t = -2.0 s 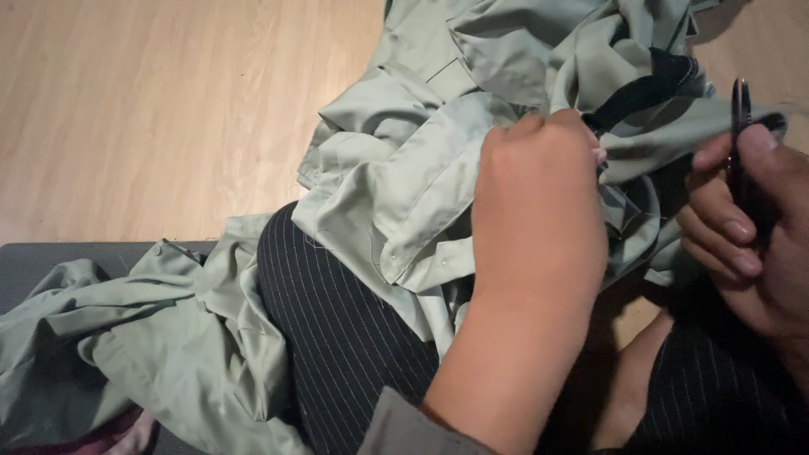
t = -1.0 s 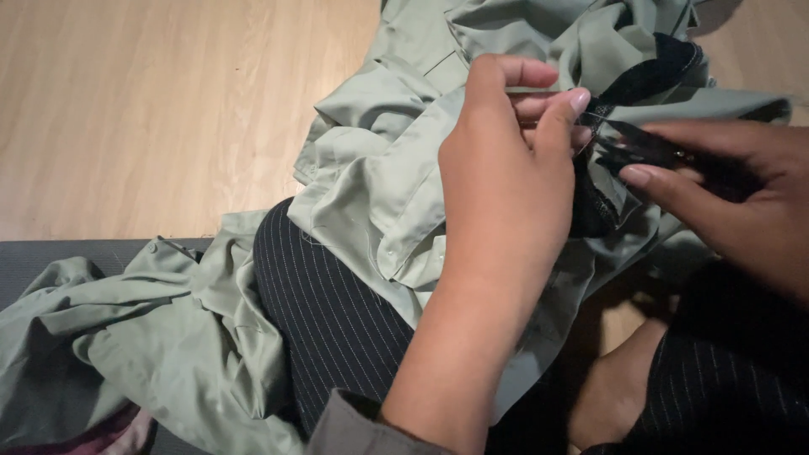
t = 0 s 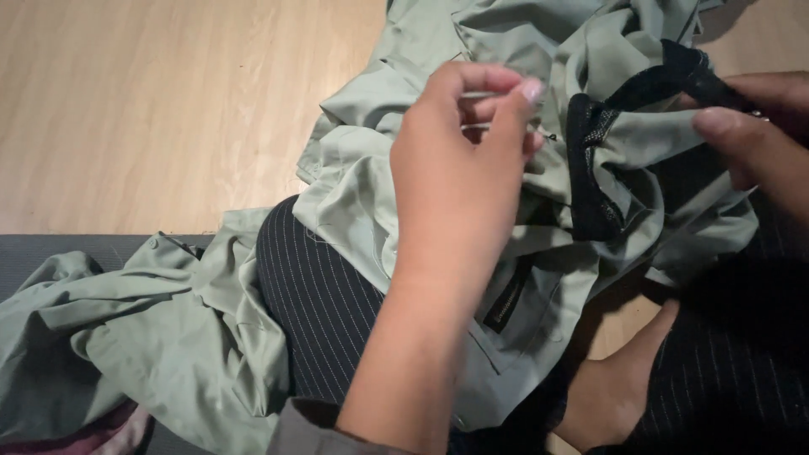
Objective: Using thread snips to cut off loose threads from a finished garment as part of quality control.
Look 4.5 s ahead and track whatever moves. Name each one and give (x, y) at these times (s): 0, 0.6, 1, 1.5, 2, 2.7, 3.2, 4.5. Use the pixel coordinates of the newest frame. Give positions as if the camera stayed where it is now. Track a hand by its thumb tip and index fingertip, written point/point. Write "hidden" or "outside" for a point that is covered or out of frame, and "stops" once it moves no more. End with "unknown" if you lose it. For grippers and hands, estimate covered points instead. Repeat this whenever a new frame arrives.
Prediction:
black thread snips: (733, 101) (670, 100) (672, 106) (659, 97) (655, 84) (675, 66) (730, 22) (613, 165)
left hand: (539, 91)/(532, 93) (511, 92)/(506, 68) (533, 122)/(549, 119) (510, 93)/(531, 45) (562, 59)/(591, 40) (567, 50)/(554, 48) (224, 60)/(250, 57) (473, 182)/(491, 170)
right hand: (703, 120)/(691, 98) (666, 118)/(645, 109) (668, 119)/(645, 120) (620, 118)/(618, 80) (617, 95)/(623, 64) (650, 74)/(648, 48) (719, 46)/(701, 40) (587, 179)/(584, 169)

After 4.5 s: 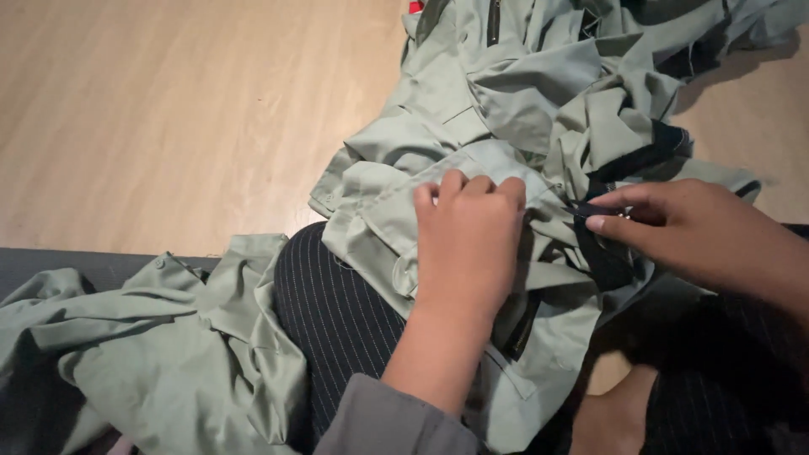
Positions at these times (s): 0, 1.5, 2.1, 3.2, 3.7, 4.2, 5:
black thread snips: (616, 214) (610, 211) (627, 238) (683, 244) (592, 208) (600, 229) (605, 223)
sage green shirt with black trim: (531, 246) (524, 241) (521, 242) (508, 243) (505, 247) (500, 250) (533, 243)
left hand: (494, 222)/(511, 211) (395, 181)/(381, 152) (410, 206)/(406, 209) (467, 165)/(457, 135) (464, 192)/(485, 192) (434, 173)/(414, 142) (560, 193)/(574, 190)
right hand: (595, 224)/(588, 216) (591, 220)/(578, 203) (608, 251)/(602, 232) (633, 256)/(629, 252) (590, 215)/(586, 215) (591, 237)/(592, 239) (586, 225)/(569, 234)

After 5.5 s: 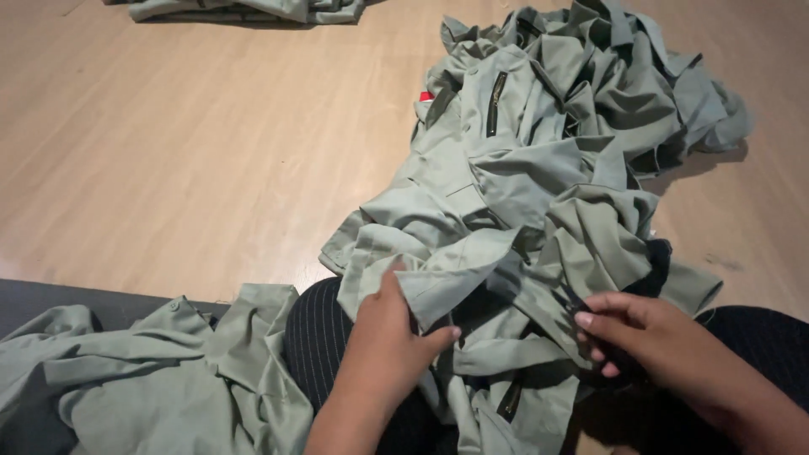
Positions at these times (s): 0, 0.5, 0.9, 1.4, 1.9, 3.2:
black thread snips: (585, 313) (586, 322) (572, 347) (539, 333) (549, 349) (584, 294)
sage green shirt with black trim: (506, 303) (513, 300) (522, 299) (510, 304) (498, 303) (526, 307)
left hand: (463, 329)/(407, 272) (411, 267)/(427, 228) (526, 280)/(500, 224) (464, 291)/(440, 261) (423, 271)/(425, 253) (517, 254)/(528, 215)
right hand: (576, 320)/(567, 326) (564, 338)/(552, 315) (548, 314)/(544, 356) (517, 308)/(511, 343) (528, 312)/(522, 355) (579, 237)/(538, 240)

